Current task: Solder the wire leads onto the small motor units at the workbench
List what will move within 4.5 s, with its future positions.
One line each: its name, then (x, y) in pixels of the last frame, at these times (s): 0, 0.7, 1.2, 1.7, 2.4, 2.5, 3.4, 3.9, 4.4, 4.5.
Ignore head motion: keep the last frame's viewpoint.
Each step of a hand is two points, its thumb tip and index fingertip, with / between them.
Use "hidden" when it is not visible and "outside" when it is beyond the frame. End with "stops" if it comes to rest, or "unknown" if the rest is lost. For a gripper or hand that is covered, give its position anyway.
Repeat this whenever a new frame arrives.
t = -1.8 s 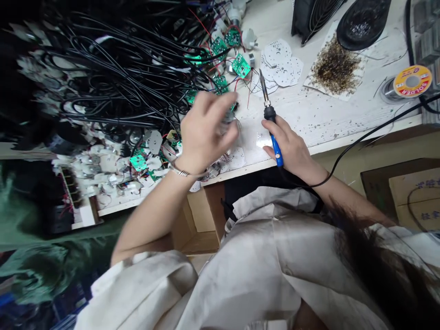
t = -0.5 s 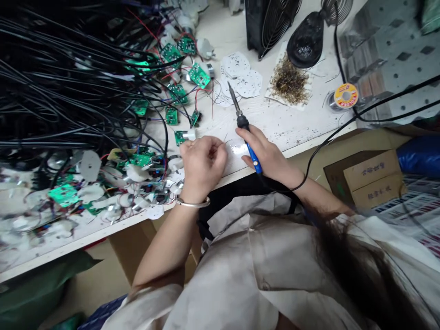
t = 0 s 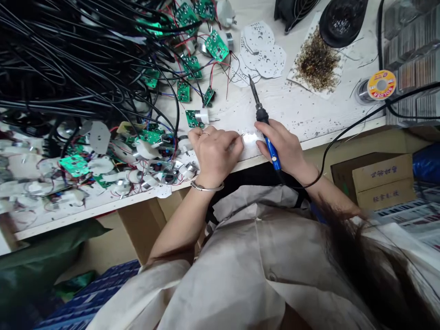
blue-handled soldering iron: (265, 130) (296, 134) (310, 142) (307, 141) (309, 142) (309, 142) (309, 141) (310, 143) (270, 141) (270, 138)
left hand: (237, 135)/(238, 141) (237, 138)/(239, 143) (237, 138)/(237, 144) (237, 139)/(239, 143) (237, 138)/(239, 143) (238, 138)/(240, 143) (239, 137)/(242, 142) (239, 138)/(241, 143) (241, 143)/(239, 145) (231, 122)/(229, 120)
right hand: (258, 143)/(250, 125) (288, 134)/(279, 121) (299, 125)/(279, 136) (298, 126)/(279, 134) (300, 128)/(283, 134) (298, 128)/(282, 135) (297, 126)/(281, 133) (301, 129)/(285, 132) (260, 146)/(255, 130) (261, 144)/(256, 129)

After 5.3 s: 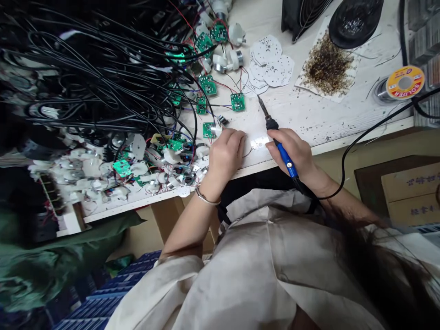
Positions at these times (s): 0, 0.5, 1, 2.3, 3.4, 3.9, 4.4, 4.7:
blue-handled soldering iron: (279, 145) (276, 144) (310, 151) (295, 147) (265, 158) (282, 168) (290, 175) (288, 174)
white round LED plate: (258, 141) (257, 143) (257, 143) (257, 143) (247, 149) (241, 155) stops
left hand: (242, 137)/(244, 136) (246, 145)/(249, 148) (245, 144)/(248, 148) (242, 151)/(245, 149) (240, 144)/(243, 147) stops
right hand: (268, 147)/(263, 134) (266, 149)/(260, 136) (297, 139)/(288, 143) (285, 145)/(282, 134) (254, 160)/(249, 145) (268, 166)/(264, 154) (274, 168)/(269, 162) (270, 167)/(267, 162)

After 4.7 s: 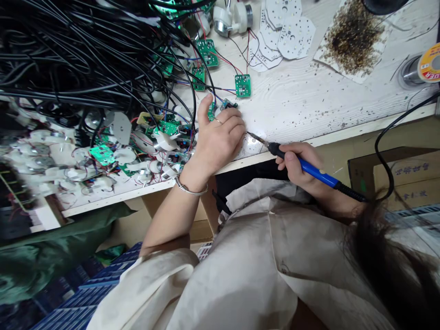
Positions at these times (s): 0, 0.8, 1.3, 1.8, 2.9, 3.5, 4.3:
blue-handled soldering iron: (301, 163) (306, 162) (308, 146) (306, 79) (401, 99) (400, 91) (335, 132)
left hand: (243, 131)/(247, 134) (245, 130)/(248, 134) (236, 134)/(240, 139) (218, 145)/(223, 152) (251, 119)/(256, 117) (256, 117)/(256, 121) (257, 118)/(258, 124)
right hand: (282, 155)/(277, 150) (291, 153)/(285, 147) (297, 147)/(304, 129) (296, 86)/(280, 76) (398, 80)/(391, 62) (397, 65)/(388, 55) (322, 117)/(308, 120)

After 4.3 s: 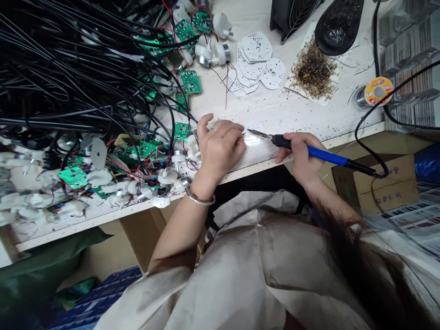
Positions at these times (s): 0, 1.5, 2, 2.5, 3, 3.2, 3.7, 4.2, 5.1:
blue-handled soldering iron: (306, 149) (279, 141) (262, 153) (357, 131) (364, 115) (362, 111) (330, 144) (309, 155) (307, 155)
white round LED plate: (253, 138) (253, 138) (244, 142) (254, 142) stops
left hand: (239, 136)/(241, 142) (238, 133)/(242, 139) (235, 137)/(234, 144) (240, 147)/(243, 142) (242, 144)/(241, 146) (240, 145)/(241, 148) (242, 143)/(242, 147) (242, 146)/(243, 149) (241, 146)/(242, 150)
right hand: (293, 137)/(283, 138) (267, 143)/(262, 127) (253, 151)/(245, 143) (344, 116)/(338, 105) (361, 93)/(349, 90) (358, 89)/(347, 90) (324, 129)/(309, 132) (294, 143)/(285, 148) (293, 142)/(283, 148)

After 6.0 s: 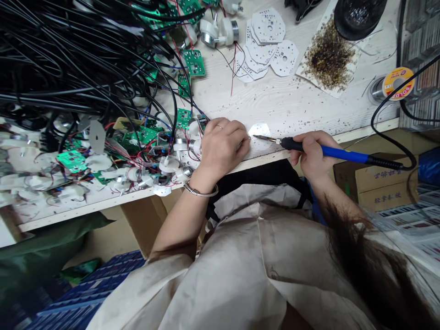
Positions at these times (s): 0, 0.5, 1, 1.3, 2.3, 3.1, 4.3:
blue-handled soldering iron: (318, 149) (313, 149) (314, 150) (303, 146) (281, 143) (284, 143) (326, 159)
small motor with white gearbox: (230, 31) (230, 31) (230, 31) (230, 31) (216, 76) (256, 133) (247, 103)
left hand: (245, 137)/(246, 141) (245, 137)/(246, 141) (245, 136)/(245, 142) (246, 137)/(246, 142) outside/(186, 10) (239, 139)/(242, 141) (250, 137)/(251, 141)
right hand: (305, 135)/(292, 141) (297, 136)/(286, 140) (299, 137)/(288, 140) (288, 145)/(290, 130) (272, 142)/(269, 134) (271, 142)/(267, 132) (315, 144)/(301, 146)

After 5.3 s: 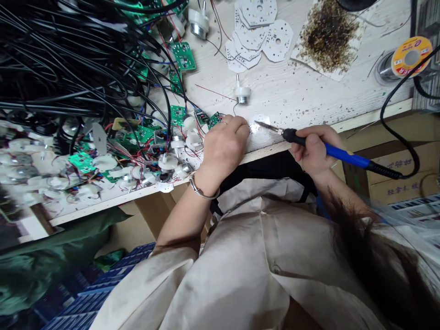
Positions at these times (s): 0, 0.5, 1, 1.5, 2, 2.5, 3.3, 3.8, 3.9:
blue-handled soldering iron: (323, 148) (319, 139) (388, 113) (372, 100) (371, 98) (334, 135) (322, 141) stops
small motor with white gearbox: (242, 93) (242, 93) (242, 93) (241, 91) (244, 102) (240, 113) stops
left hand: (244, 131)/(247, 136) (233, 121)/(236, 118) (226, 90)/(211, 96) (205, 87)/(204, 96) (234, 77)/(223, 84) (244, 132)/(246, 136) (242, 135)/(245, 140) stops
right hand: (312, 134)/(296, 132) (314, 130)/(308, 119) (384, 92)/(372, 87) (374, 73)/(362, 67) (370, 71)/(365, 64) (335, 118)/(322, 113) (307, 128)/(292, 132) (308, 124)/(291, 130) (306, 124)/(289, 130)

